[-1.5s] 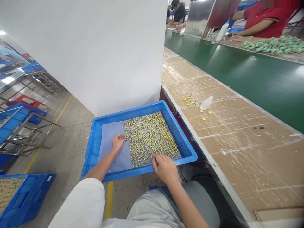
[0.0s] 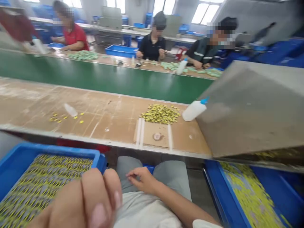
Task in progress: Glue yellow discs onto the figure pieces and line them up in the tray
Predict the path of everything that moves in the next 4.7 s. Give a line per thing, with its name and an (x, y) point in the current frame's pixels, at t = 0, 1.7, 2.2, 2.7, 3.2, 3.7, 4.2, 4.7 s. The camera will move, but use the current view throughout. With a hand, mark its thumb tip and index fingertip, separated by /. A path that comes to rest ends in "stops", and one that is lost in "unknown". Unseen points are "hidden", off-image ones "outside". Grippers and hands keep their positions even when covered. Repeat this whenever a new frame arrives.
white glue bottle with blue nozzle: (194, 110) (198, 120) (204, 131) (198, 130) (188, 130) (182, 130) stops
right hand: (131, 179)/(128, 177) (188, 124)/(193, 116) (196, 140)/(190, 122) (200, 135)/(194, 130) (193, 130)/(186, 127) (186, 130)/(182, 128) (183, 130)/(181, 129) (183, 130)/(182, 129)

